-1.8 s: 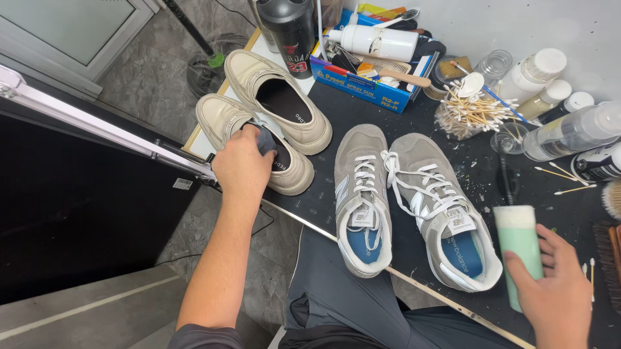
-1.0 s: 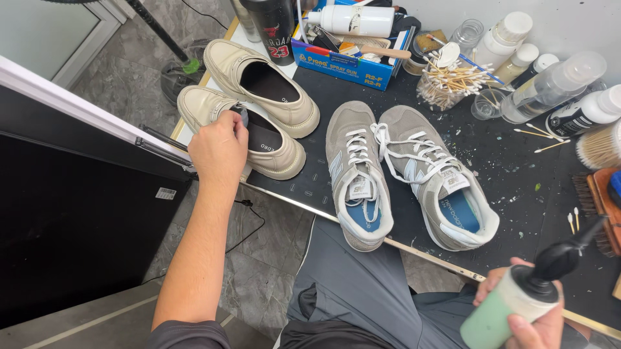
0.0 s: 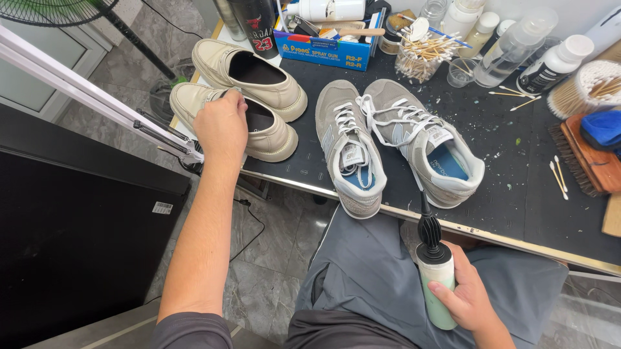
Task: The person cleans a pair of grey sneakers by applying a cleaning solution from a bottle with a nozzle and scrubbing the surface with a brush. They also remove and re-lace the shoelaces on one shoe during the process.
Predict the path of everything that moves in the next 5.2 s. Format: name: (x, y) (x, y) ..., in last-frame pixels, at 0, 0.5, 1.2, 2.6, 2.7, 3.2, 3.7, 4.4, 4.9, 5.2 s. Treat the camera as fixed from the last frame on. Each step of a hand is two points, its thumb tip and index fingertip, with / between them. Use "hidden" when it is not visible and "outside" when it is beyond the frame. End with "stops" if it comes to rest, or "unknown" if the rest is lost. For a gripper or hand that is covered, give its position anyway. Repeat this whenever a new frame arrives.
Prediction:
mint green hand air pump with black nozzle: (436, 269) (436, 271) (482, 312) (517, 327) (518, 328) (517, 328) (520, 328) (527, 341) (507, 334) (521, 336)
clear inflatable plastic shoe filler: (236, 96) (236, 108) (418, 270) (567, 302) (551, 288) (557, 291) (557, 293) (591, 293) (614, 247) (599, 251)
left hand: (245, 104)/(240, 102) (224, 94)/(218, 98) (429, 239)/(435, 224) (527, 307)/(520, 297) (521, 306)/(519, 297) (515, 291)/(508, 294) (525, 302)/(509, 288) (526, 273)/(523, 270) (549, 247)/(548, 246) (556, 258)/(556, 253)
right hand: (431, 283)/(433, 246) (430, 288)/(428, 252) (481, 305)/(477, 292) (506, 300)/(511, 305) (505, 308)/(516, 309) (514, 300)/(508, 302) (510, 300)/(509, 300) (558, 309)/(542, 289) (535, 291)/(510, 271) (551, 297)/(596, 295)

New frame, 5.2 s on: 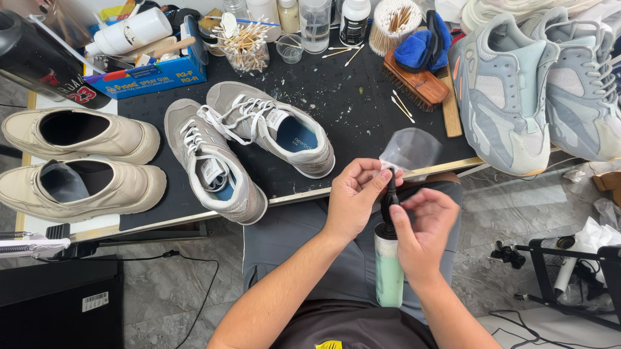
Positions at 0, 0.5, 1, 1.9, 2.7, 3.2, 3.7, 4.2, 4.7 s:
mint green hand air pump with black nozzle: (388, 252) (391, 255) (394, 257) (392, 253) (403, 271) (385, 250) (384, 250) (392, 246) (385, 223)
clear inflatable plastic shoe filler: (410, 152) (421, 157) (452, 168) (440, 152) (431, 192) (439, 206) (443, 198) (462, 184) (490, 169)
left hand: (386, 174)/(388, 169) (391, 180)/(394, 175) (400, 192)/(400, 187) (388, 187)/(386, 186) (392, 195)/(388, 200) (403, 184)/(399, 187) (396, 190)/(391, 192) (390, 205)/(393, 195) (391, 252)/(380, 223)
right hand: (397, 208)/(424, 188) (399, 181)/(405, 175) (408, 195)/(411, 193) (412, 177)/(404, 173) (400, 195)/(395, 192) (410, 192)/(412, 187) (408, 192)/(408, 182) (395, 181)/(389, 176) (456, 148)/(452, 174)

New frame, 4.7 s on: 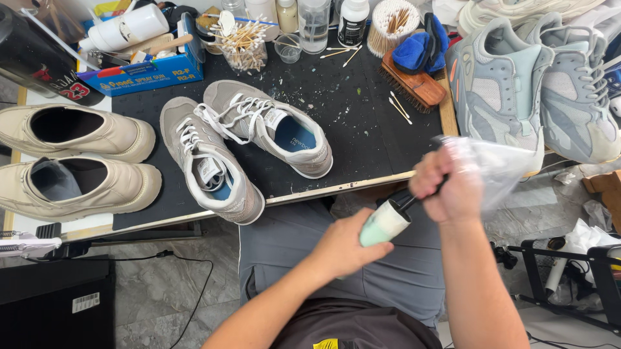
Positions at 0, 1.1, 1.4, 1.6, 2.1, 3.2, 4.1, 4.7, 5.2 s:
mint green hand air pump with black nozzle: (384, 223) (339, 221) (356, 223) (344, 226) (340, 218) (343, 216) (330, 219) (338, 216) (339, 228)
clear inflatable plastic shoe filler: (488, 170) (503, 155) (453, 167) (525, 154) (533, 137) (488, 145) (480, 114) (416, 144) (430, 150)
left hand: (391, 252)/(379, 224) (348, 240)/(328, 219) (368, 240)/(342, 220) (354, 240)/(332, 219) (352, 238)/(330, 216) (358, 234)/(334, 214) (347, 239)/(328, 218) (356, 238)/(336, 209) (356, 246)/(347, 193)
right hand: (454, 149)/(450, 175) (462, 146)/(445, 169) (410, 171)/(397, 190) (480, 143)/(461, 166) (476, 135)/(455, 159) (436, 145)/(417, 170) (426, 139)/(412, 160) (380, 161)/(372, 178) (429, 151)/(414, 138)

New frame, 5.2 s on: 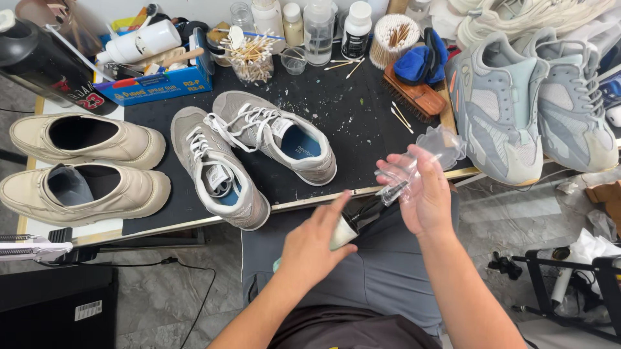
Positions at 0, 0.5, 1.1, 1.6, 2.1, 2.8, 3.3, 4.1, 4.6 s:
mint green hand air pump with black nozzle: (339, 234) (351, 233) (384, 181) (374, 141) (367, 122) stops
clear inflatable plastic shoe filler: (427, 160) (427, 162) (485, 149) (409, 135) (304, 144) (290, 152) (286, 137) hidden hidden
grey New Balance sneaker with white laces: (276, 136) (276, 136) (276, 136) (276, 136) (276, 136) (272, 151) (272, 149) (273, 144) (281, 147)
left hand: (355, 252)/(347, 201) (371, 252)/(373, 236) (396, 167)/(377, 130) (392, 143)/(357, 109) (285, 177)/(277, 173) (266, 142)/(257, 130) (272, 140)/(262, 135) (217, 132)/(225, 92) (223, 144)/(233, 106)
right hand: (426, 161)/(411, 148) (430, 158)/(410, 152) (462, 163)/(475, 138) (423, 150)/(439, 133) (313, 142)/(309, 130) (309, 154)/(301, 137) (292, 143)/(292, 125) (261, 165)/(278, 124) (281, 144)/(281, 120)

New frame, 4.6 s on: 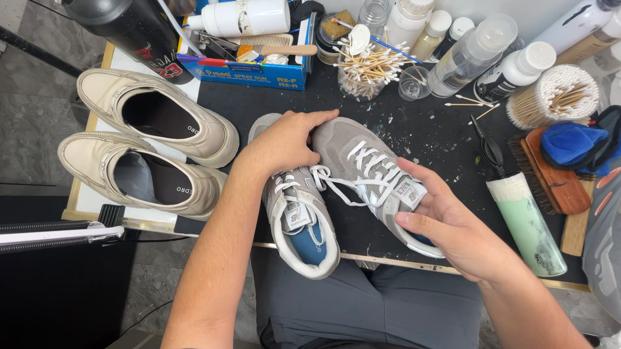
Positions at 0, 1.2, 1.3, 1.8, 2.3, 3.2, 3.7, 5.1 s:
left hand: (312, 160)/(336, 114) (327, 139)/(338, 103) (339, 153)/(345, 116) (385, 210)/(381, 191) (386, 239)/(390, 215) (381, 194)/(360, 163) (372, 215)/(365, 211) (351, 230)/(353, 213)
right hand: (405, 213)/(401, 164) (409, 255)/(397, 200) (430, 236)/(427, 195) (398, 217)/(400, 188) (413, 230)/(410, 216) (395, 220)/(411, 190) (398, 187)/(396, 176) (389, 238)/(391, 225)

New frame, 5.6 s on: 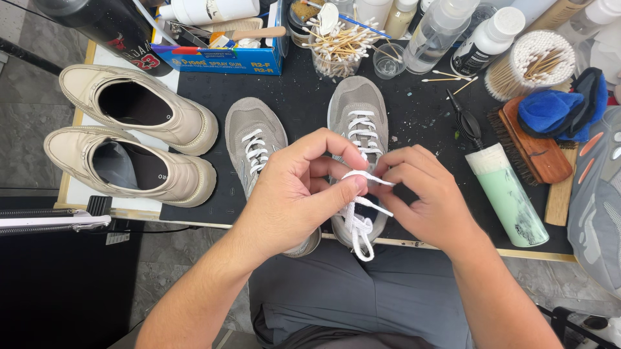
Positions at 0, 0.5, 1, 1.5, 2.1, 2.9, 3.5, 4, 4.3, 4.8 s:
left hand: (361, 184)/(359, 167) (303, 122)/(298, 118) (356, 214)/(367, 207) (349, 203)/(352, 179) (364, 192)/(369, 175) (365, 158)/(362, 145) (367, 146)/(359, 141) (371, 148)/(364, 141) (372, 147)/(365, 142) (361, 176)/(363, 162)
right hand: (372, 192)/(384, 182) (500, 200)/(484, 210) (393, 259)/(384, 247) (355, 246)/(363, 234) (379, 191)/(378, 181) (386, 219)/(378, 205) (378, 229)/(347, 215) (391, 211)/(388, 200) (373, 195)/(364, 184) (359, 205)/(365, 197)

